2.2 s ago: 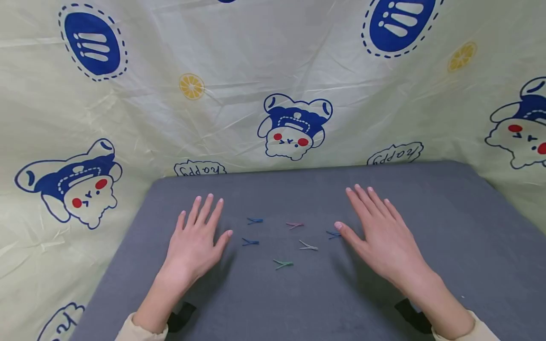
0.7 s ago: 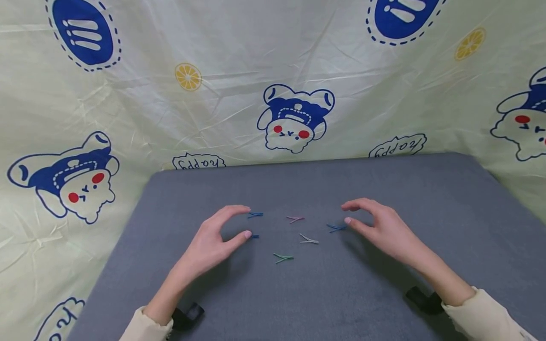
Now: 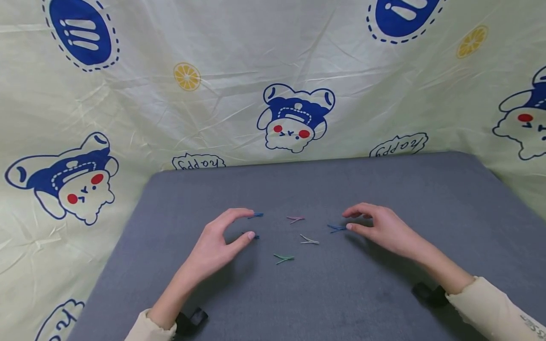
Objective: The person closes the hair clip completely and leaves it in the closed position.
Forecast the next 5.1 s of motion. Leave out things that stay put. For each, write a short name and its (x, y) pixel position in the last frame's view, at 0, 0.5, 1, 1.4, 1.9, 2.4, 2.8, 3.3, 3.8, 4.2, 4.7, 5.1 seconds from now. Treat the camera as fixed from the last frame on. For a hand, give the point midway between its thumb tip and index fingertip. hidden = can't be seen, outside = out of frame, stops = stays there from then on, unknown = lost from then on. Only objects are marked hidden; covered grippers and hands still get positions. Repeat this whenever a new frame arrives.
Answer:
blue hair clip: (337, 227) (337, 227) (337, 227) (337, 228) (337, 227) (337, 226) (337, 224) (336, 221) (330, 222) (323, 224) (315, 226) (306, 229)
left hand: (265, 223) (263, 222) (262, 223) (263, 224) (264, 225) (264, 225) (266, 226) (266, 225) (269, 224) (271, 226) (274, 228) (278, 229)
right hand: (353, 221) (351, 226) (351, 227) (350, 228) (350, 228) (350, 226) (353, 225) (352, 223) (346, 223) (339, 226) (330, 227) (322, 230)

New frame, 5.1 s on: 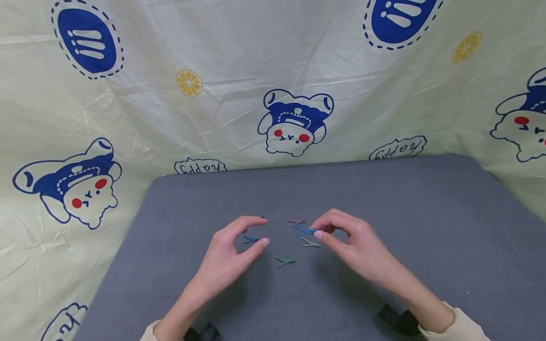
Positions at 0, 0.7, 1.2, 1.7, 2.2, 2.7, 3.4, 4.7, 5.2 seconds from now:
blue hair clip: (305, 230) (295, 238) (289, 245) (287, 245) (287, 248) (286, 249) (285, 250) (285, 247) (287, 244)
left hand: (279, 231) (289, 237) (294, 244) (292, 246) stops
right hand: (322, 231) (311, 239) (305, 246) stops

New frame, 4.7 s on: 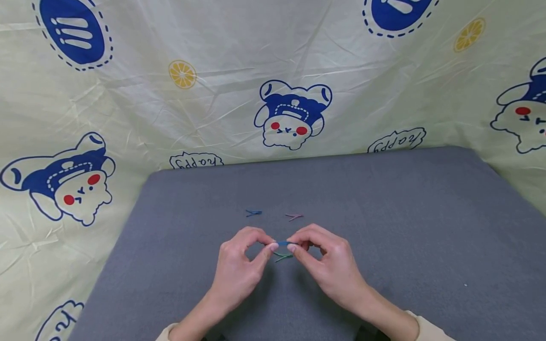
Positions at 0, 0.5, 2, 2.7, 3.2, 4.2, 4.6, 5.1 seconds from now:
blue hair clip: (282, 243) (284, 240) (285, 241) (290, 235) (312, 221) (346, 219) (347, 221) (346, 223)
left hand: (288, 245) (288, 245) (289, 243) (295, 240) (313, 224) (347, 222) stops
right hand: (298, 246) (299, 244) (300, 241) (306, 236) (328, 222) (362, 219) stops

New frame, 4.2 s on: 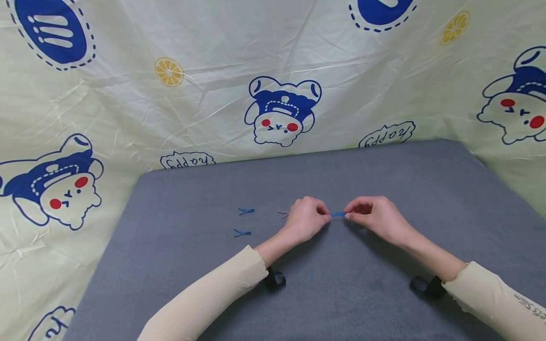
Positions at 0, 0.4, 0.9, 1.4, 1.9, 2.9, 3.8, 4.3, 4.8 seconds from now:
left hand: (339, 217) (339, 220) (339, 219) (338, 220) (336, 218) (314, 214) (279, 238) (260, 244) (257, 240)
right hand: (353, 214) (354, 216) (354, 218) (354, 219) (354, 220) (341, 221) (307, 245) (297, 251) (292, 252)

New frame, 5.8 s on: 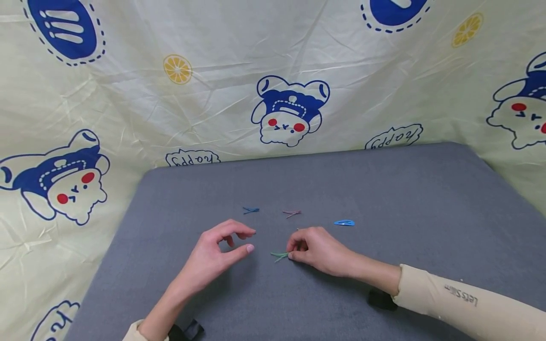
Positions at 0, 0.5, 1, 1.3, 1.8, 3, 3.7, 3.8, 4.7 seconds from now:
green hair clip: (281, 256) (285, 251) (289, 245) (295, 241) (289, 242) (284, 245) (281, 247) stops
left hand: (265, 240) (266, 240) (267, 240) (268, 240) (273, 243) (288, 247) (284, 247) stops
right hand: (298, 255) (304, 252) (308, 246) (314, 243) (308, 244) (302, 248) (298, 249) stops

